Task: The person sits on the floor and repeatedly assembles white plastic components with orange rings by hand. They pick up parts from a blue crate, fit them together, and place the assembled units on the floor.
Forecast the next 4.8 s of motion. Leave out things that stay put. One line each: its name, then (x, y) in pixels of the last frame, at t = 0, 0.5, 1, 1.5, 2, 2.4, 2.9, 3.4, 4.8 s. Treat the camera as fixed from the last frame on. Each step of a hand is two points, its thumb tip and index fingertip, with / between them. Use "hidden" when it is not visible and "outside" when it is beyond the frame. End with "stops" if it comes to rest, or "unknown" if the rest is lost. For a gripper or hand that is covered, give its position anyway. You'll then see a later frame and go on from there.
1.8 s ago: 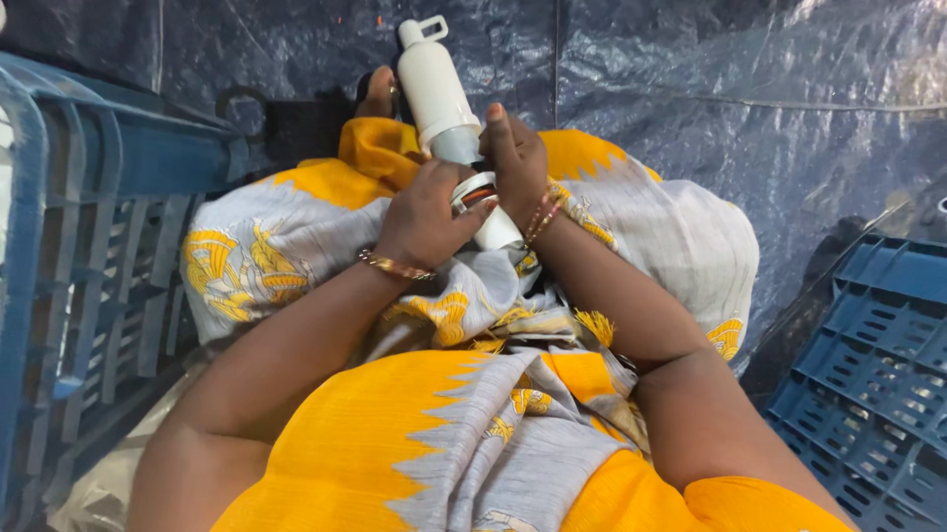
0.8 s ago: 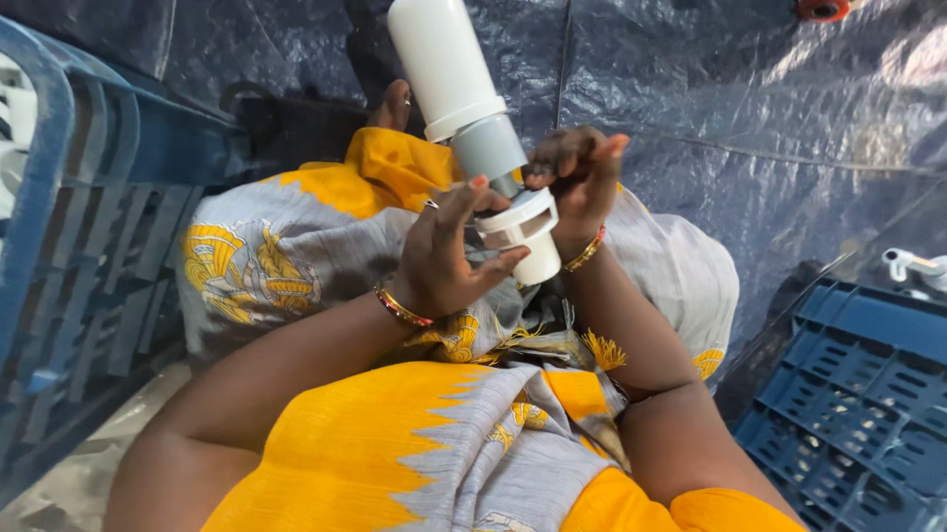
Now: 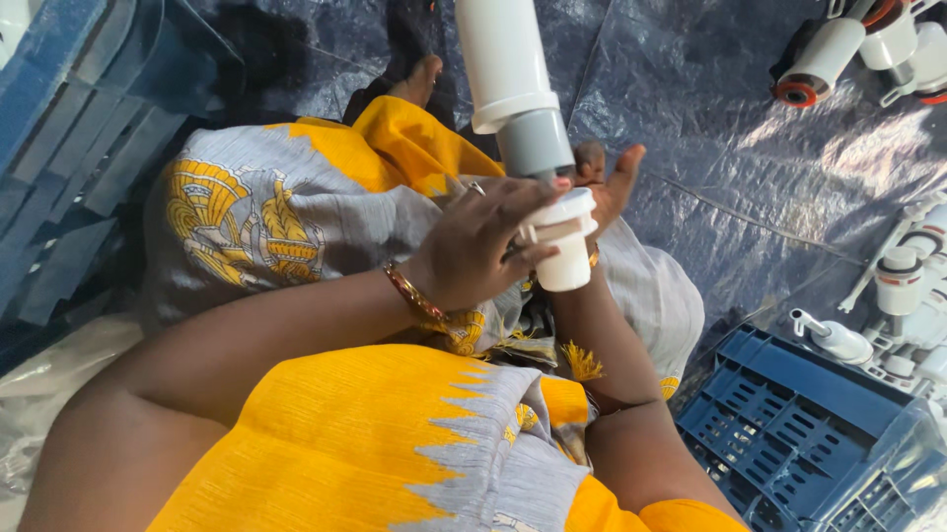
white and grey valve body with orange ring: (511, 81) (487, 110) (495, 100) (487, 119) (480, 122) (480, 123) (483, 122) (476, 128) (476, 119)
white slotted plastic base fitting: (559, 236) (512, 237) (513, 220) (494, 232) (495, 233) (493, 233) (497, 232) (497, 239) (491, 225)
left hand: (553, 254)/(556, 182) (522, 234)/(534, 163) (509, 225)/(498, 173) (501, 237)/(495, 199) (503, 243)/(493, 200) (498, 243)/(477, 209) (496, 241)/(473, 206) (498, 252)/(480, 223) (506, 228)/(489, 192)
right hand: (641, 150)/(592, 181) (547, 144)/(526, 167) (593, 136)/(548, 165) (540, 152)/(505, 173) (566, 158)/(523, 185) (525, 150)/(508, 175) (559, 145)/(527, 179) (516, 178)/(509, 200) (514, 152)/(498, 154)

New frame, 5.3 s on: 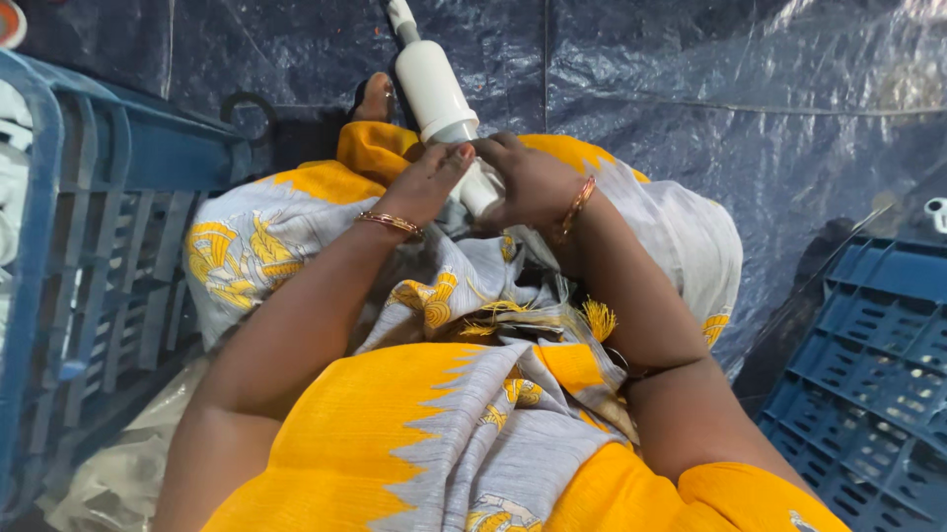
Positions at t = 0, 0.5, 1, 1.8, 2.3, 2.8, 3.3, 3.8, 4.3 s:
white and grey valve body with orange ring: (441, 103) (432, 61) (383, 33) (422, 60) (418, 68) (441, 70) (448, 63) (443, 60) (438, 63)
white slotted plastic base fitting: (473, 186) (470, 135) (469, 141) (524, 59) (514, 83) (445, 119) (425, 115) (424, 121) (424, 129)
left hand: (474, 145)/(473, 148) (424, 109)/(443, 108) (350, 55)/(374, 33) (418, 73)/(447, 35) (453, 99)/(486, 63) (411, 114)/(423, 110) (387, 92)/(374, 64) (395, 91)/(394, 74) (404, 92)/(410, 104)
right hand: (475, 229)/(464, 144) (468, 186)/(475, 91) (480, 166)/(474, 109) (597, 58)/(545, 47) (568, 95)/(543, 42) (463, 146)/(468, 81) (430, 149)/(449, 85) (424, 158)/(455, 99) (425, 161)/(450, 106)

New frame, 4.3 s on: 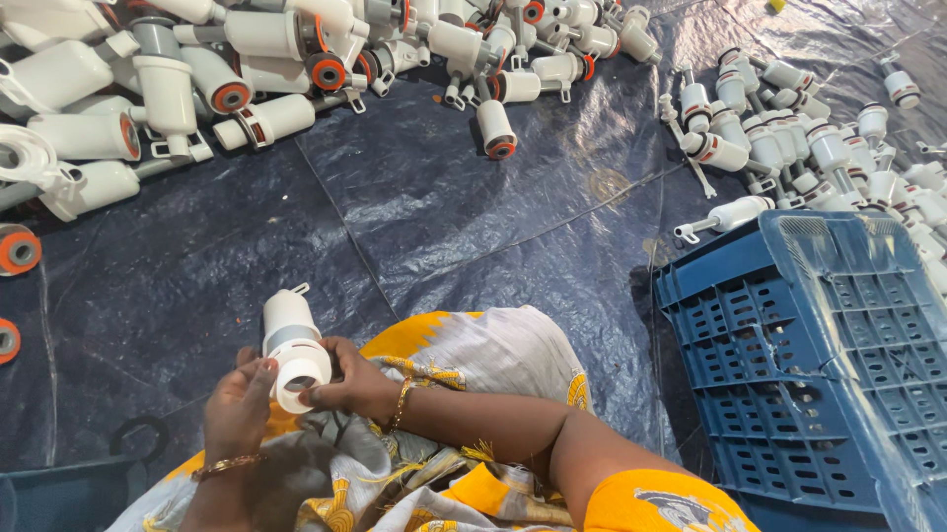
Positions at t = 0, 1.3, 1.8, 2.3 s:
white and grey valve body with orange ring: (290, 324) (296, 354) (362, 364) (356, 363)
white slotted plastic base fitting: (299, 374) (328, 412) (396, 433) (421, 437)
left hand: (269, 356)/(281, 362) (325, 393)/(309, 395) (393, 430)/(380, 415) (413, 426)/(393, 420)
right hand: (306, 397)/(317, 346) (342, 453)/(315, 382) (406, 480)/(391, 396) (384, 391)/(392, 390)

